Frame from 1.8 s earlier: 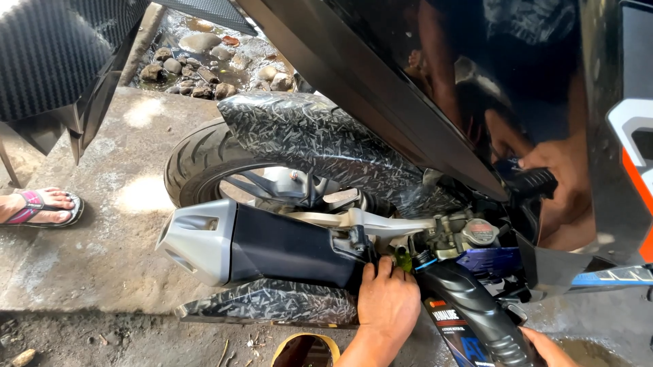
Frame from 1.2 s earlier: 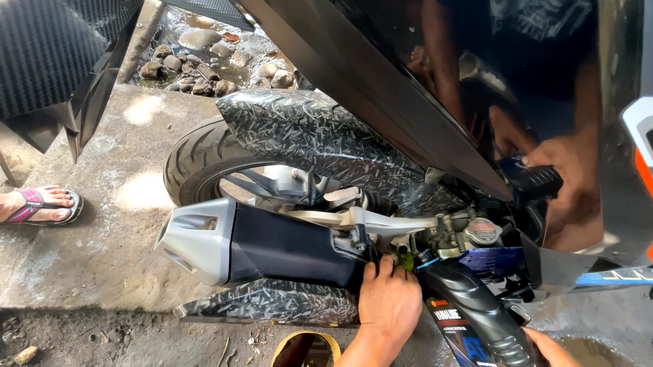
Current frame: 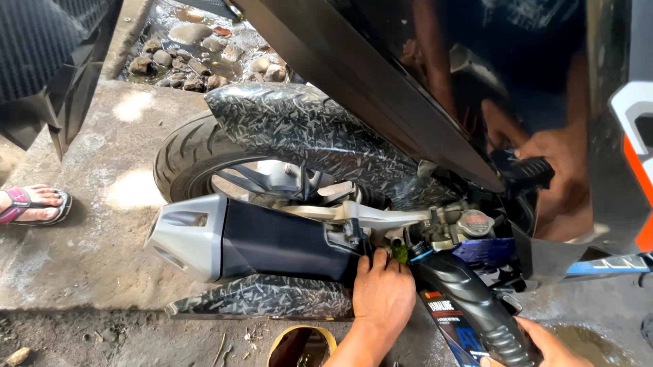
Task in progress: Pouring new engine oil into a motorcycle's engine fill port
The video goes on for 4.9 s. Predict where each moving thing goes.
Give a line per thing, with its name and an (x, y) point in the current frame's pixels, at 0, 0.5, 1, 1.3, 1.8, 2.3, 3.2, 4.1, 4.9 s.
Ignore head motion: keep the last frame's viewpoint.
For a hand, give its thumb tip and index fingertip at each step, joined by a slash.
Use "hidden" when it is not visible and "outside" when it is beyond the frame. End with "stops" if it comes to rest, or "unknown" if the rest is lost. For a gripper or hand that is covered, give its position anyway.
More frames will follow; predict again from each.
black Yamalube oil bottle: (468, 310) (466, 312) (457, 313) (457, 321) (478, 357) outside (508, 352) (487, 335) (478, 320)
left hand: (404, 279)/(398, 275) (402, 278)/(398, 273) (403, 277)/(398, 272) (402, 275)/(397, 271) (399, 276)/(396, 274) (408, 271)/(398, 272) (397, 283)/(398, 275) (463, 340)/(457, 306) (466, 327)/(456, 298)
right hand: (483, 359)/(505, 317) (483, 358)/(508, 319) (461, 358)/(489, 324) outside/(485, 335) outside outside outside/(550, 360) outside/(528, 339) (497, 363)/(520, 314)

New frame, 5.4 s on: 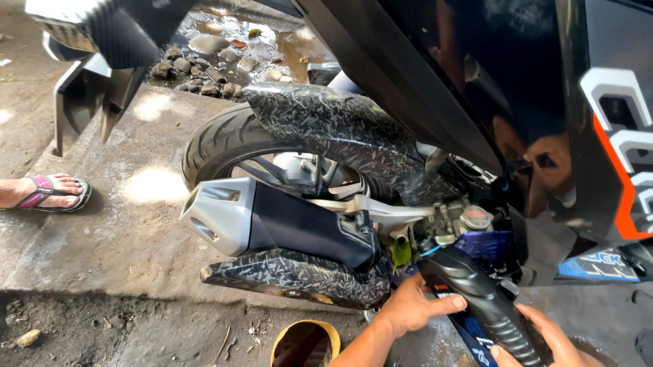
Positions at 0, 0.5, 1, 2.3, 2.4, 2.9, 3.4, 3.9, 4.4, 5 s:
right hand: (497, 348)/(514, 307) (499, 354)/(517, 304) (505, 349)/(520, 297) (496, 345)/(521, 298) (497, 347)/(519, 297) (500, 347)/(513, 299) (497, 341)/(510, 294) (501, 347)/(517, 297) (498, 344)/(518, 299) (496, 343)/(520, 302)

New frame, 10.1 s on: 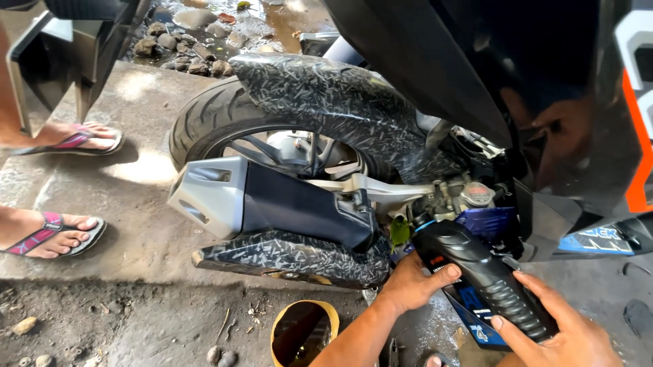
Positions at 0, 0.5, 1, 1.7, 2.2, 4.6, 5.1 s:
black Yamalube oil bottle: (481, 282) (480, 284) (481, 283) (481, 283) (475, 280) (478, 299) (479, 284)
left hand: (456, 268)/(449, 254) (456, 268)/(452, 255) (458, 269)/(453, 253) (458, 268)/(455, 259) (462, 271)/(451, 250) (428, 257)/(427, 245) (468, 275)/(457, 257)
right hand: (499, 321)/(520, 273) (502, 323)/(518, 274) (505, 321)/(519, 273) (503, 322)/(519, 275) (490, 326)/(516, 281) (489, 346)/(505, 317) (488, 330)/(508, 292)

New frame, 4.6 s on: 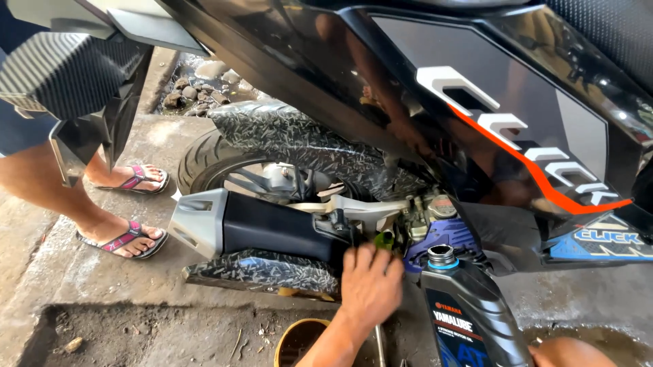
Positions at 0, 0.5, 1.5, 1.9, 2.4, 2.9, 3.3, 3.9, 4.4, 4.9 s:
black Yamalube oil bottle: (472, 316) (448, 298) (440, 295) (445, 293) stops
left hand: (395, 274)/(393, 263) (421, 290)/(422, 273) (410, 284)/(414, 266) (413, 283)/(416, 268) stops
right hand: (484, 365)/(503, 335) (465, 346)/(485, 306) (459, 335)/(489, 295) (466, 337)/(493, 291) (463, 335)/(486, 285) (465, 334)/(489, 283) stops

